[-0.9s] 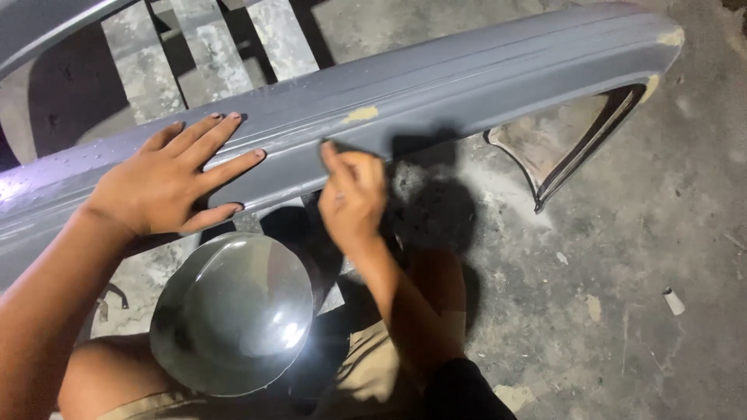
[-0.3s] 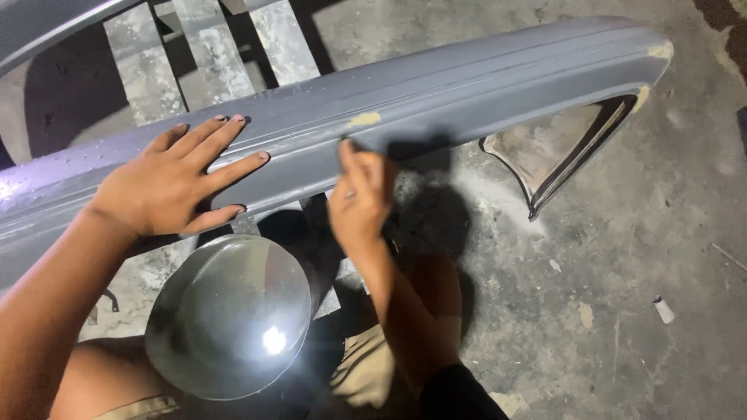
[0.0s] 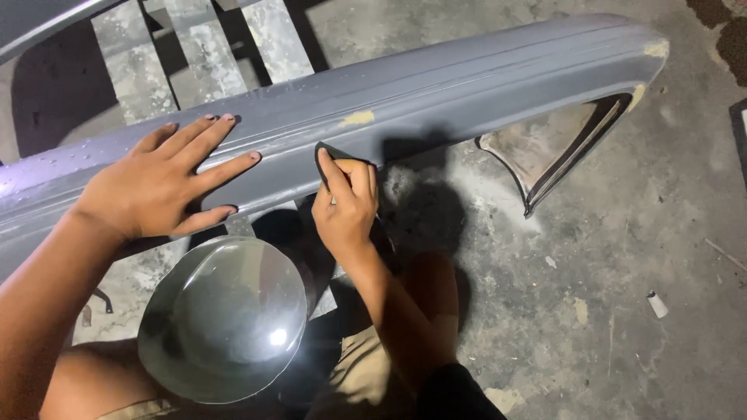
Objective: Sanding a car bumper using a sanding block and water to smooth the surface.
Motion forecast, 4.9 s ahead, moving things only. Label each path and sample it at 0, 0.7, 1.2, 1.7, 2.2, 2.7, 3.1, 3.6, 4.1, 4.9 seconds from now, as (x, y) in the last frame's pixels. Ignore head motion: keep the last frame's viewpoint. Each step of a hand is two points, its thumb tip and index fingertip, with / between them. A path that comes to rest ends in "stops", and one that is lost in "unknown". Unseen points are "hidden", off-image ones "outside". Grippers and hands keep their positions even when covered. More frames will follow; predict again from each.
small black sanding block: (336, 156) (393, 158) (382, 161) (361, 161) (332, 146) (294, 162) (196, 197) (236, 183) (314, 157) (275, 166)
left hand: (231, 215)/(257, 158) (287, 206)/(313, 146) (310, 194)/(337, 140) (194, 230)/(218, 175) (196, 216)/(216, 167) (181, 211)/(166, 126) (121, 168)/(101, 96) (71, 152)/(69, 93) (81, 151)/(77, 94) (49, 138)/(44, 83)
right hand: (345, 171)/(332, 147) (391, 163)/(389, 157) (383, 169)/(374, 162) (355, 171)/(344, 157) (337, 152)/(318, 153) (301, 178)/(275, 166) (198, 216)/(189, 193) (242, 204)/(220, 177) (322, 176)/(291, 163) (290, 178)/(259, 167)

